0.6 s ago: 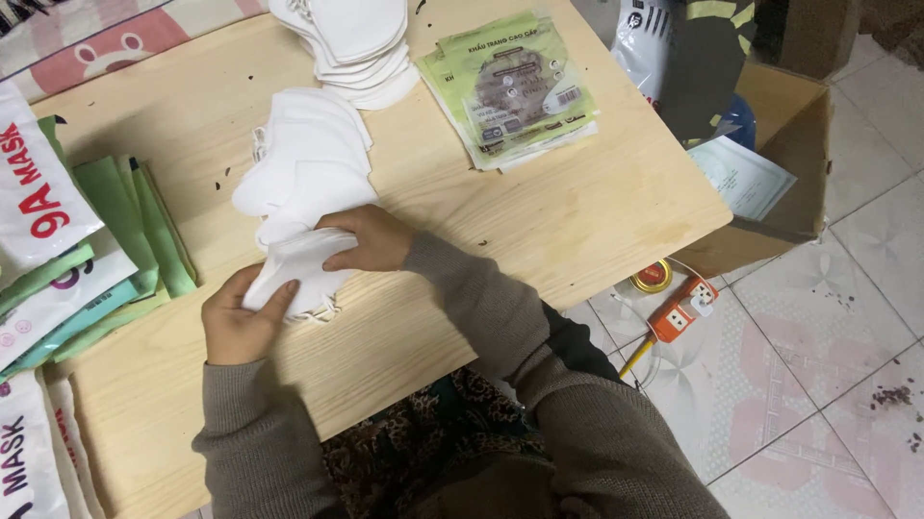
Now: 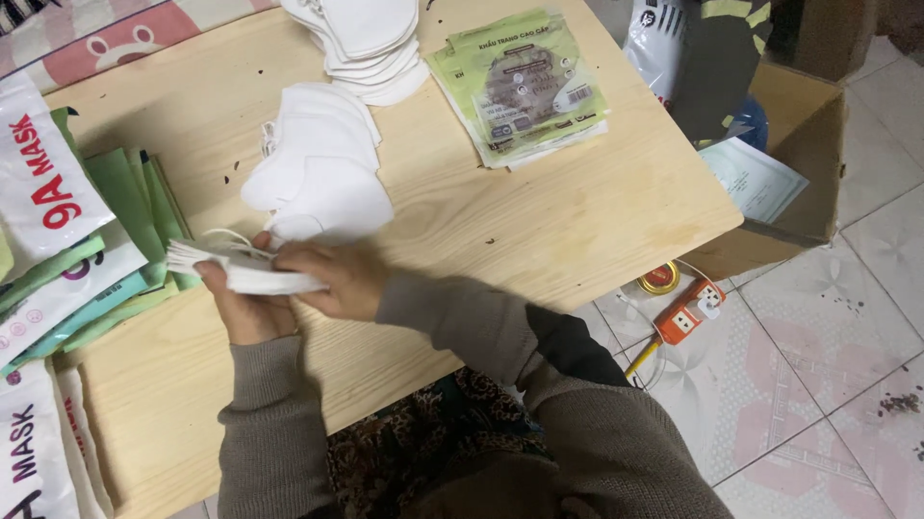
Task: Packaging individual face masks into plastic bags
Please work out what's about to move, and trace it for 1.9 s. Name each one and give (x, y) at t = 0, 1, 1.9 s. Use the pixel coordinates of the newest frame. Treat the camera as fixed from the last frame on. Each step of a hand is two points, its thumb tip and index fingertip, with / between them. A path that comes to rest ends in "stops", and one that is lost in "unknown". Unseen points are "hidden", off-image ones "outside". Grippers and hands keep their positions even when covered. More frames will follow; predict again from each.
stack of white face masks: (245, 270) (241, 285) (249, 293)
left hand: (200, 264)/(227, 233) (182, 257)/(210, 235) (167, 271)/(250, 243)
right hand: (291, 289)/(273, 261) (288, 301)/(267, 271) (294, 282)/(280, 280)

